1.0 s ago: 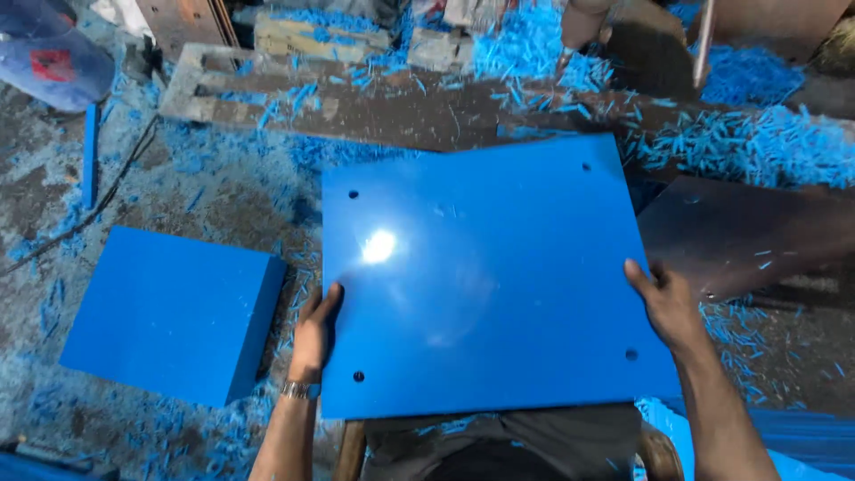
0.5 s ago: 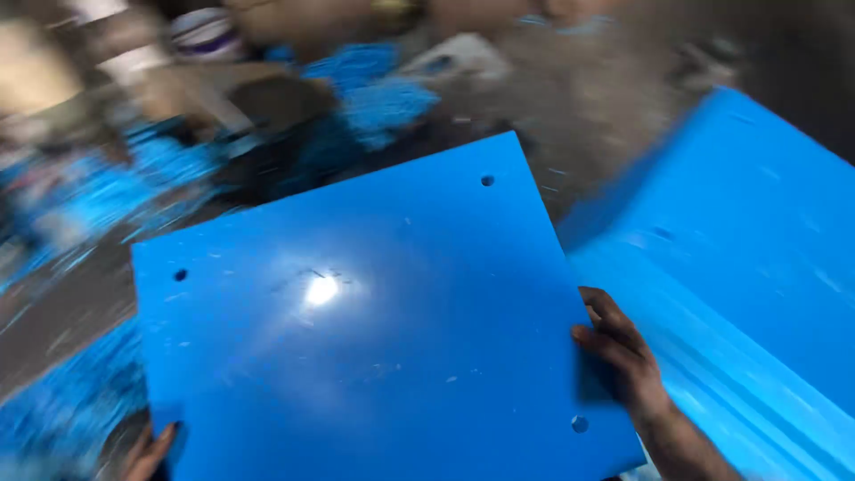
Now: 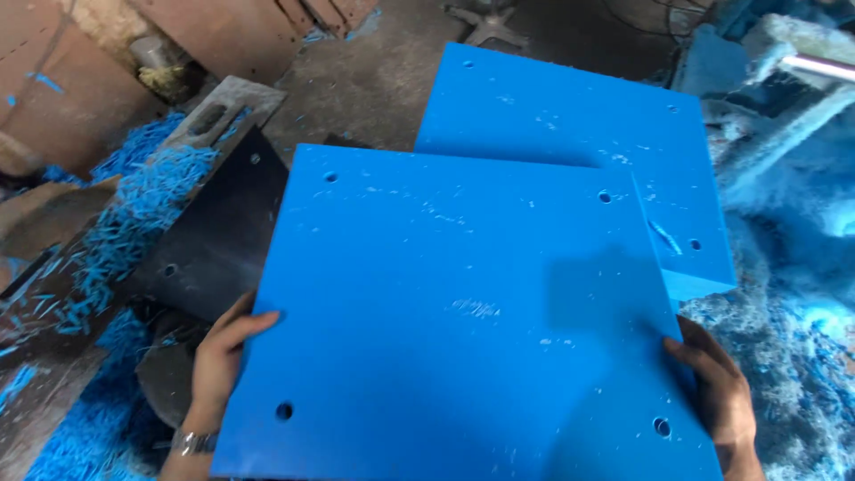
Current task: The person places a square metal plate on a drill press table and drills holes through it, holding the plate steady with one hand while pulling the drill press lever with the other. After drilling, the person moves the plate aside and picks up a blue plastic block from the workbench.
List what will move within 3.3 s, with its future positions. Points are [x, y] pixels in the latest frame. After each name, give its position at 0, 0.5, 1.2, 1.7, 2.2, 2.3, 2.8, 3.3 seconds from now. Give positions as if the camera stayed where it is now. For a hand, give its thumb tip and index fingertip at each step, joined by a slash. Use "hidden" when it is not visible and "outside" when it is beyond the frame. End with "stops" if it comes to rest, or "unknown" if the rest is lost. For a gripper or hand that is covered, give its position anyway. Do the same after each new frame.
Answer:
blue plastic sheet with four corner holes: [468, 310] [559, 279] [571, 281] [578, 123] [578, 123] [578, 123] hidden hidden
left hand: [265, 319]/[257, 297] [360, 247]/[358, 229] [425, 317]/[426, 275] [456, 220]/[466, 179] [487, 182]/[505, 126] [487, 193]/[491, 139] outside outside
right hand: [676, 352]/[671, 321] [644, 374]/[669, 350] [622, 310]/[626, 320] [669, 206]/[664, 215] [710, 182]/[702, 195] [699, 189]/[693, 204] [352, 362]/[356, 346] outside

